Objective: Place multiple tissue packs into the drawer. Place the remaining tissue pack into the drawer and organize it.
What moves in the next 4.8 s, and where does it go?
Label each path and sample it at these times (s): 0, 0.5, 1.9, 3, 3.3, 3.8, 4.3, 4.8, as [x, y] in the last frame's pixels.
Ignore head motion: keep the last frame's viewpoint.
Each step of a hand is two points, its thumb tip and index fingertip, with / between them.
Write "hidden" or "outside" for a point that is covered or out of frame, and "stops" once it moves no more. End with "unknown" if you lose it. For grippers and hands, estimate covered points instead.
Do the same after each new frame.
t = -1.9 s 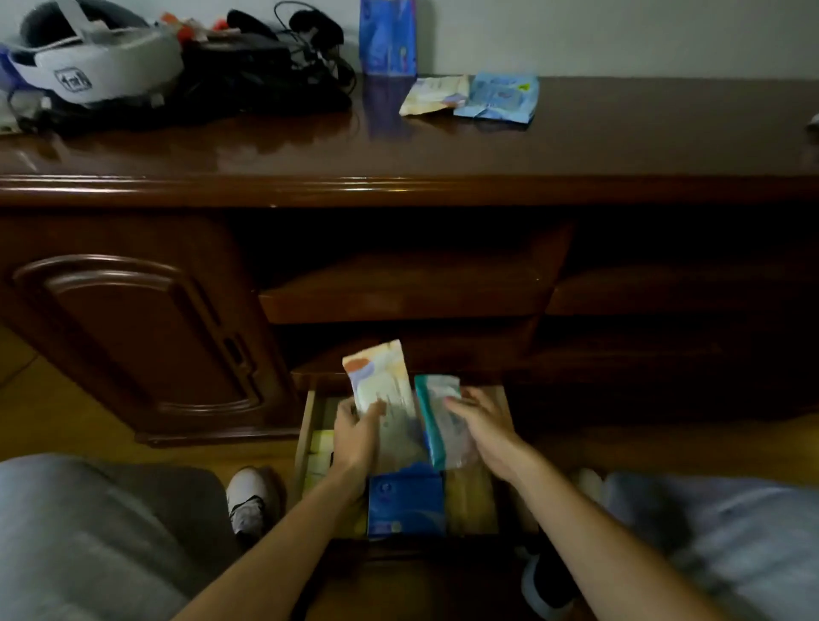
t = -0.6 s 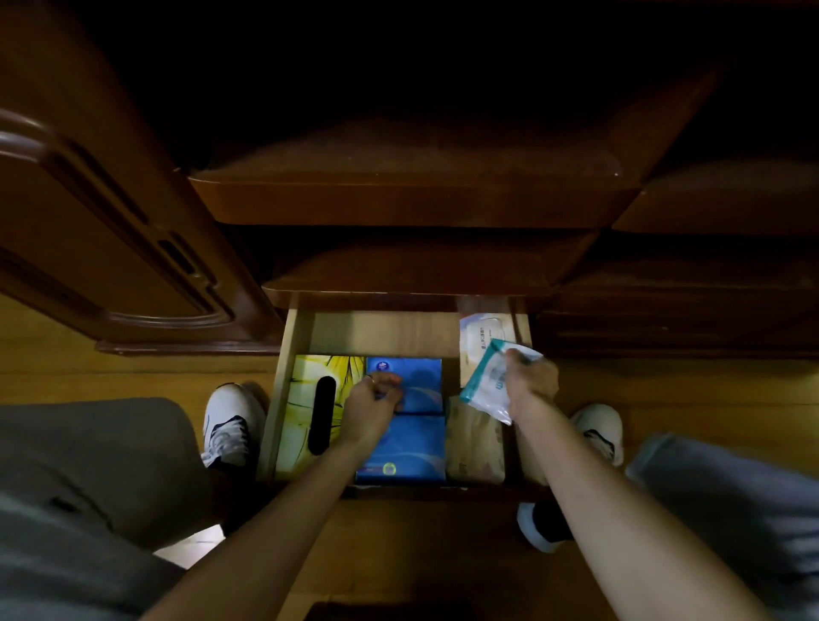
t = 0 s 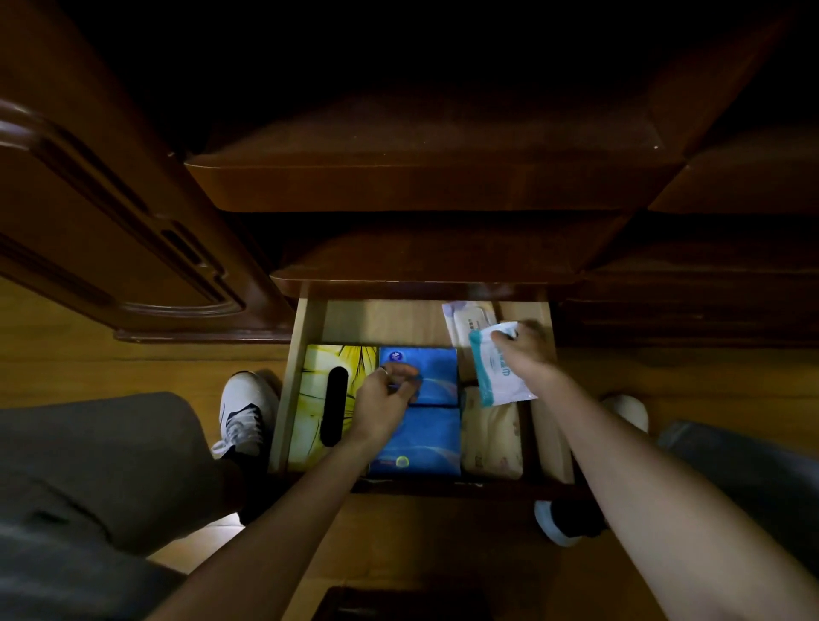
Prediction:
small white and teal wipes pack: [500, 364] [484, 363] [475, 346] [492, 344] [498, 332] stops
left hand: [412, 381]/[415, 378] [403, 375]/[406, 371] [401, 378]/[408, 375] [411, 400]/[408, 372] [380, 145]/[397, 121] outside outside outside
right hand: [497, 330]/[505, 334] [477, 326]/[476, 339] [479, 359]/[489, 309] [487, 350]/[478, 311] [585, 111]/[543, 119] outside outside outside

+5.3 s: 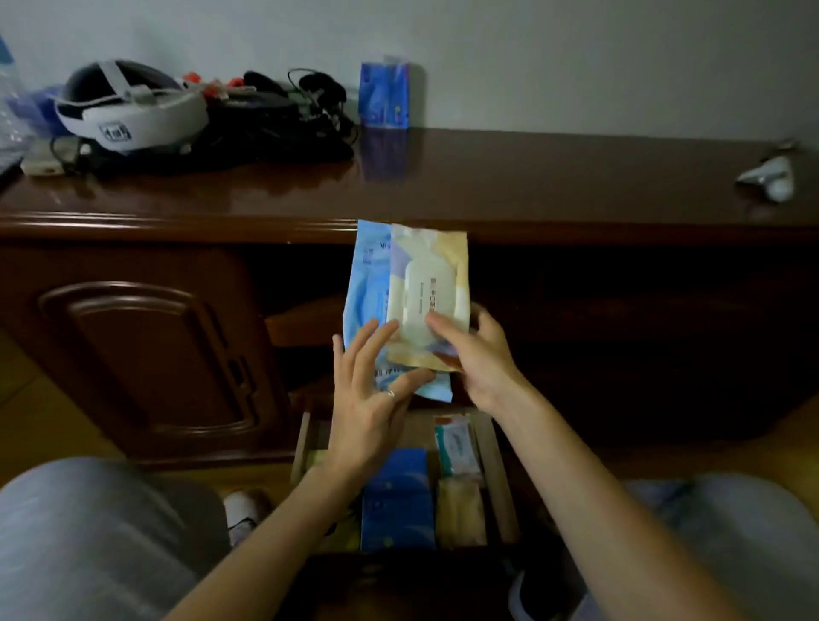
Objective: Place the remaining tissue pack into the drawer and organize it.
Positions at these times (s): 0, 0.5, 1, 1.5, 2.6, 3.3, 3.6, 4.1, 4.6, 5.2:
small white and teal wipes pack: [457, 449] [457, 449] [451, 447] [448, 427] [456, 441] [434, 430] [440, 433] [439, 431] [446, 425] [446, 425]
cream patterned wet wipes pack: [429, 297] [419, 435] [399, 441] [397, 442] [431, 452] [435, 450] [444, 459] [442, 461] [445, 407] [445, 407]
large light blue wipes pack: [374, 305] [382, 448] [373, 461] [370, 462] [359, 459] [362, 450] [362, 450] [371, 452] [381, 456] [363, 418]
left hand: [419, 381]/[423, 365] [370, 417]/[388, 427] [398, 456]/[380, 452] [395, 456]/[378, 454] [329, 443]/[335, 453] [335, 438]/[345, 443] [335, 438]/[345, 444] [346, 438]/[353, 447] [351, 451]/[354, 455] [353, 459]/[343, 448]
right hand: [428, 317]/[443, 305] [420, 444]/[417, 434] [447, 447]/[460, 429] [456, 430]/[461, 426] [455, 436]/[455, 436] [419, 442]/[429, 412] [430, 435]/[441, 408] [429, 447]/[440, 410] [390, 436]/[397, 440] [407, 439]/[407, 437]

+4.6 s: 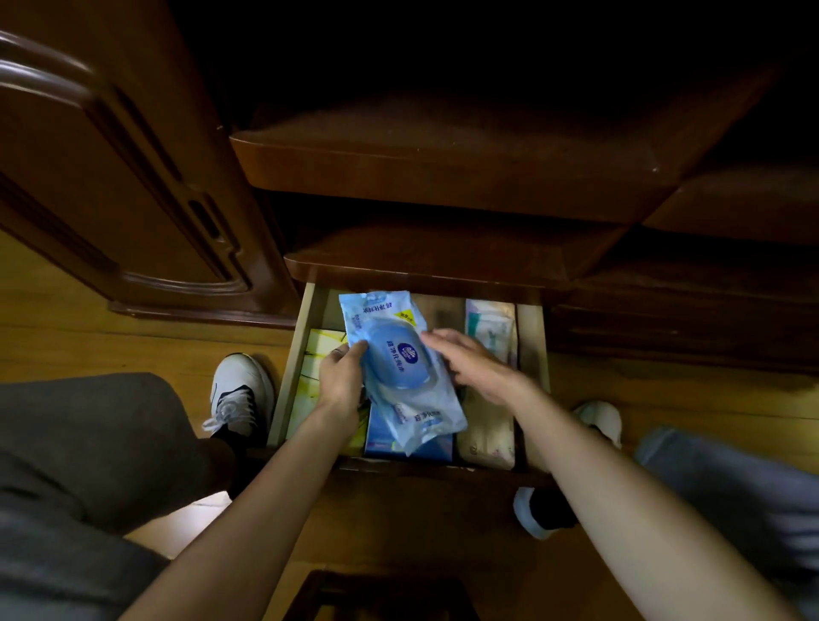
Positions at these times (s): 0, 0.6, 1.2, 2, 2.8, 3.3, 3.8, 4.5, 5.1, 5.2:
small white and teal wipes pack: [490, 332] [490, 332] [490, 332] [456, 300] [408, 304] [363, 299] [369, 300] [358, 297] [363, 320] [363, 320]
cream patterned wet wipes pack: [494, 309] [494, 309] [494, 309] hidden [371, 308] [385, 293] [339, 300] [397, 302] [407, 313] [407, 313]
large light blue wipes pack: [402, 368] [380, 310] [381, 307] [438, 319] stops
left hand: [363, 346]/[367, 352] [365, 354]/[354, 339] [361, 378]/[353, 356] [363, 373]/[350, 358] [361, 372]/[346, 358] [359, 367]/[348, 357] [361, 368]/[349, 356] [363, 374]/[350, 358] [408, 416]/[366, 347] [409, 414]/[366, 346]
right hand: [416, 336]/[422, 337] [435, 336]/[436, 334] [432, 316]/[456, 315] [475, 316]/[479, 304] [428, 317]/[444, 305] [383, 316]/[388, 314] [387, 316]/[401, 304] [383, 317]/[417, 303] [460, 405]/[466, 399] [460, 410]/[469, 381]

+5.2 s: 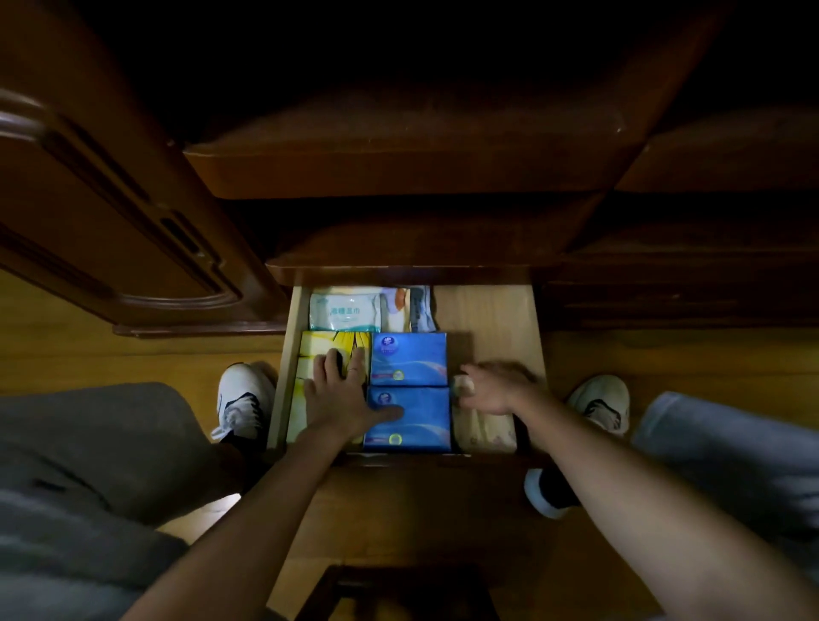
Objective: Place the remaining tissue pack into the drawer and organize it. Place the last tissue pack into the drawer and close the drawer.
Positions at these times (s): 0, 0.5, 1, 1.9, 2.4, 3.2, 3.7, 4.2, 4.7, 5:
crinkled deep blue tissue pack: hidden outside outside outside outside [386, 361] [357, 343] [407, 345] [404, 336] [395, 331]
beige tissue pack: [484, 420] [484, 420] [484, 420] [484, 420] [484, 420] [484, 420] [484, 420] [486, 414] [485, 411] [484, 340]
left hand: [402, 407]/[355, 344] [357, 220]/[356, 197] outside outside outside [362, 383]/[356, 386] [340, 370]/[336, 370] [388, 371]/[380, 361] [387, 358]/[380, 351] [376, 352]/[370, 345]
right hand: [455, 398]/[464, 369] [499, 205]/[486, 200] outside outside outside [498, 328]/[502, 308] [488, 400]/[482, 370] [493, 395]/[482, 364] [498, 385]/[489, 359] [529, 329]/[525, 306]

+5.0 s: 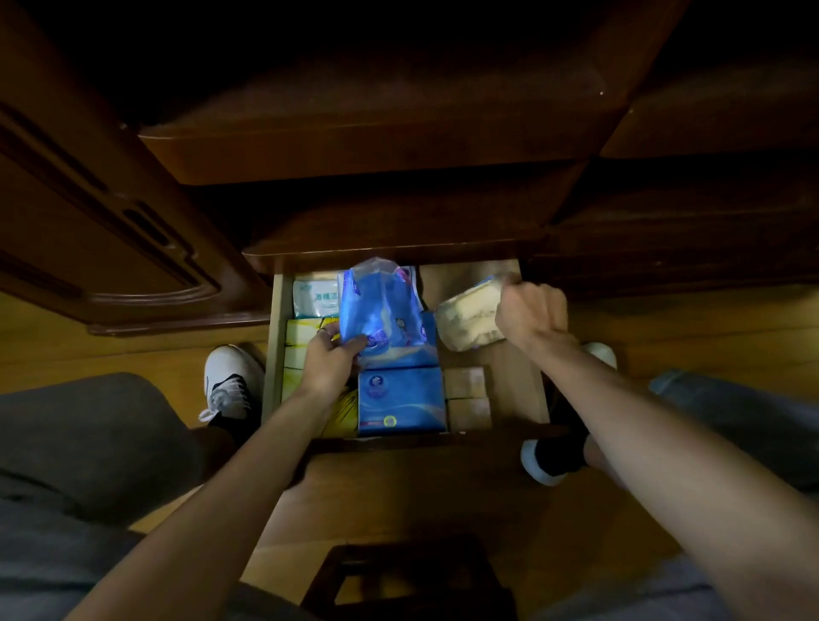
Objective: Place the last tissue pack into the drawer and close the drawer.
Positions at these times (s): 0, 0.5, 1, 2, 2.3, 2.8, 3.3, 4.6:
crinkled deep blue tissue pack: [383, 311] [387, 318] [387, 319] [485, 392] [480, 392] [472, 393] [469, 406] [469, 406]
beige tissue pack: [473, 315] [467, 334] [457, 326] [471, 334] stops
wooden drawer: [403, 352] [403, 352] [403, 352] [403, 352] [403, 352] [403, 352] [403, 352] [401, 306]
left hand: [365, 334]/[358, 327] [371, 341]/[365, 334] [368, 347]/[362, 340] [447, 368]/[442, 340] [446, 402]/[447, 387] [448, 408]/[442, 398] [339, 473]/[338, 417] [340, 371]/[329, 381]
right hand: [518, 301]/[514, 278] [505, 333]/[494, 322] [482, 347]/[456, 295] [498, 368]/[501, 366] [488, 383]/[488, 348] [496, 391]/[478, 371] [464, 447]/[473, 422] [455, 351]/[464, 368]

